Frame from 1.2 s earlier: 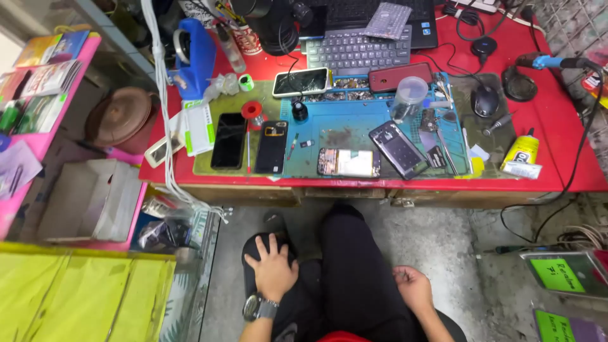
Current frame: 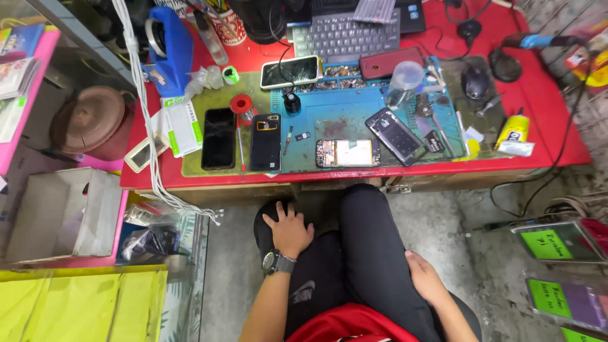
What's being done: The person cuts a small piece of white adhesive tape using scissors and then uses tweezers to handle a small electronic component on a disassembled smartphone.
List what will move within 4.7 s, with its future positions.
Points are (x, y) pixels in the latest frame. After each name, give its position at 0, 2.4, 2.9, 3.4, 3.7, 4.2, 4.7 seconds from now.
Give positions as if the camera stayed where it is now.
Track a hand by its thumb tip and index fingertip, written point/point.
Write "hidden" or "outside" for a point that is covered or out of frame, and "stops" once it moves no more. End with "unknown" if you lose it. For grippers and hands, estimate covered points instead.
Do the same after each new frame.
left hand: (311, 225)/(301, 220) (329, 231)/(331, 211) (328, 227)/(330, 212) (333, 227)/(330, 209) (343, 239)/(330, 207) (343, 227)/(334, 206) (329, 188)/(326, 174)

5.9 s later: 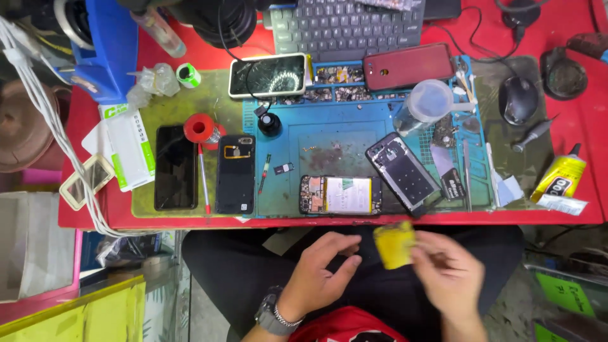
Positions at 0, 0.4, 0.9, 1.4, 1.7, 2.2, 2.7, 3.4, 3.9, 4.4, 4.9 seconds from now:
worn yellow plastic card: (394, 245) (361, 265) (365, 275) (358, 275) (352, 261) (350, 259) (354, 257) (540, 194) (515, 189) (498, 185) (498, 185)
left hand: (356, 257)/(359, 239) (348, 262)/(346, 239) (345, 263)/(351, 246) (341, 265)/(345, 249) (331, 254)/(333, 236) (326, 252)/(327, 235) (333, 258)/(331, 236) (344, 264)/(345, 248) (340, 264)/(341, 249) stops
right hand: (416, 252)/(421, 235) (374, 269)/(373, 252) (374, 270)/(374, 247) (367, 272)/(365, 249) (373, 272)/(369, 251) (371, 279)/(369, 266) (372, 271)/(373, 264) (540, 212)/(549, 205) (537, 199)/(539, 194) (518, 200)/(516, 192) (501, 205)/(515, 191)

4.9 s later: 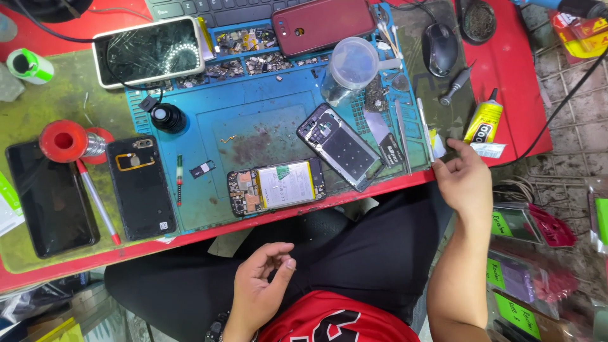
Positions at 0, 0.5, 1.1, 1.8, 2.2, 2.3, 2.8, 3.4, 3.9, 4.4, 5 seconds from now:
piece of white-grey adhesive tape: (439, 146) (439, 146) (440, 149) (387, 214) (349, 238) (350, 238) (345, 240) (333, 252) (308, 242) (277, 231) (227, 258)
blue-handled scissors: hidden hidden hidden hidden hidden hidden hidden hidden hidden outside (400, 230)
silver craft knife: (425, 129) (425, 129) (433, 127) (446, 127) stops
left hand: (291, 261)/(292, 247) (291, 264)/(293, 249) (293, 265)/(296, 252) (338, 251)/(343, 242) (341, 251)/(343, 260) (342, 252)/(345, 258) (341, 253)/(345, 248) (320, 254)/(318, 254) unknown
right hand: (436, 161)/(446, 145) (460, 158)/(462, 154) (439, 161)/(441, 157) (407, 216)/(403, 224) (372, 236)/(371, 248) (373, 237)/(372, 249) (366, 244)/(364, 250) (346, 253)/(352, 265) outside unknown

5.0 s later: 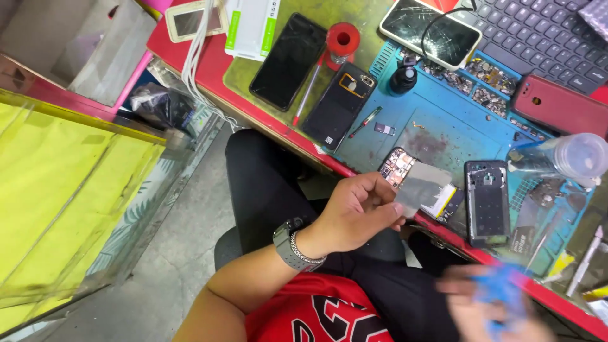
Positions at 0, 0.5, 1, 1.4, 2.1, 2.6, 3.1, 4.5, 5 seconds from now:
piece of white-grey adhesive tape: (421, 188) (476, 240) (488, 251) (485, 246) (484, 242) stops
blue-handled scissors: (501, 293) (444, 284) (448, 283) (443, 279) (444, 275) (449, 275) (446, 277) stops
left hand: (401, 208)/(391, 209) (441, 227)/(449, 217) (454, 240)/(470, 231) (448, 236)/(467, 226) (446, 232)/(465, 223) stops
right hand: (502, 294)/(498, 274) (422, 333)/(408, 271) (428, 330)/(418, 282) (423, 326)/(415, 284) (419, 319)/(408, 283) (431, 322)/(407, 279) (422, 327)/(410, 287) (428, 325)/(409, 287) (419, 323)/(407, 289)

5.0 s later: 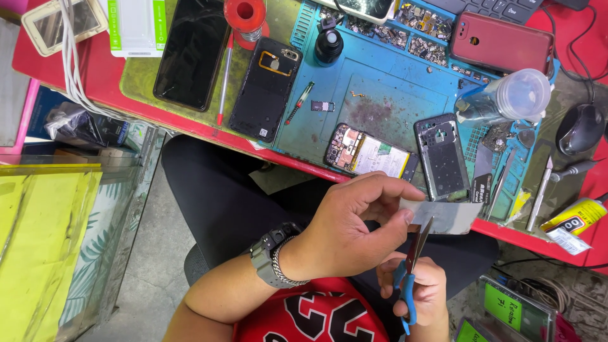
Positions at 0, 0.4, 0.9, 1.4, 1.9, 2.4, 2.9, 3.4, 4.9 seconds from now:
piece of white-grey adhesive tape: (441, 217) (439, 216) (439, 215) (438, 215) (436, 213) (372, 209) (353, 209) (350, 201) (394, 182)
blue-handled scissors: (409, 269) (408, 268) (408, 268) (408, 268) (406, 266) (375, 266) (371, 264) (372, 261) (389, 250)
left hand: (404, 214)/(421, 197) (403, 213)/(420, 197) (402, 213)/(419, 197) (403, 213)/(418, 196) (400, 212)/(416, 195) (367, 213)/(377, 199) (344, 214)/(355, 207) (342, 209)/(353, 197) (392, 198)/(375, 206)
right hand: (398, 310)/(383, 272) (397, 307)/(382, 270) (398, 308)/(383, 271) (397, 305)/(383, 272) (397, 305)/(383, 269) (370, 300)/(365, 270) (370, 298)/(366, 274) (373, 293)/(366, 266) (372, 280)/(374, 244)

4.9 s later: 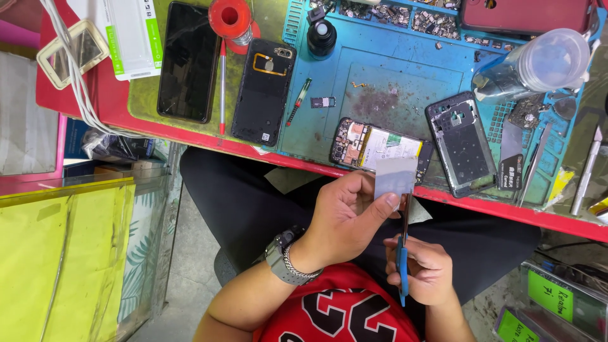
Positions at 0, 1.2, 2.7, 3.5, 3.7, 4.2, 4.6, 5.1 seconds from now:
piece of white-grey adhesive tape: (395, 181) (387, 157) (390, 158) (400, 163) (401, 163) (400, 163) (402, 165) (428, 191)
blue-handled scissors: (404, 247) (397, 228) (392, 225) (395, 229) (396, 228) (396, 228) (403, 232) (418, 257)
left hand: (393, 198)/(377, 207) (389, 171)/(380, 181) (391, 168)/(389, 174) (400, 176)/(396, 186) (402, 176)/(398, 185) (401, 175)/(398, 184) (401, 177)/(398, 184) (414, 201)/(407, 207)
right hand: (387, 279)/(388, 241) (384, 253)/(384, 235) (381, 250)/(384, 230) (379, 255)/(383, 234) (379, 254)/(383, 235) (379, 253)/(384, 234) (390, 258)/(386, 237) (415, 291)/(396, 252)

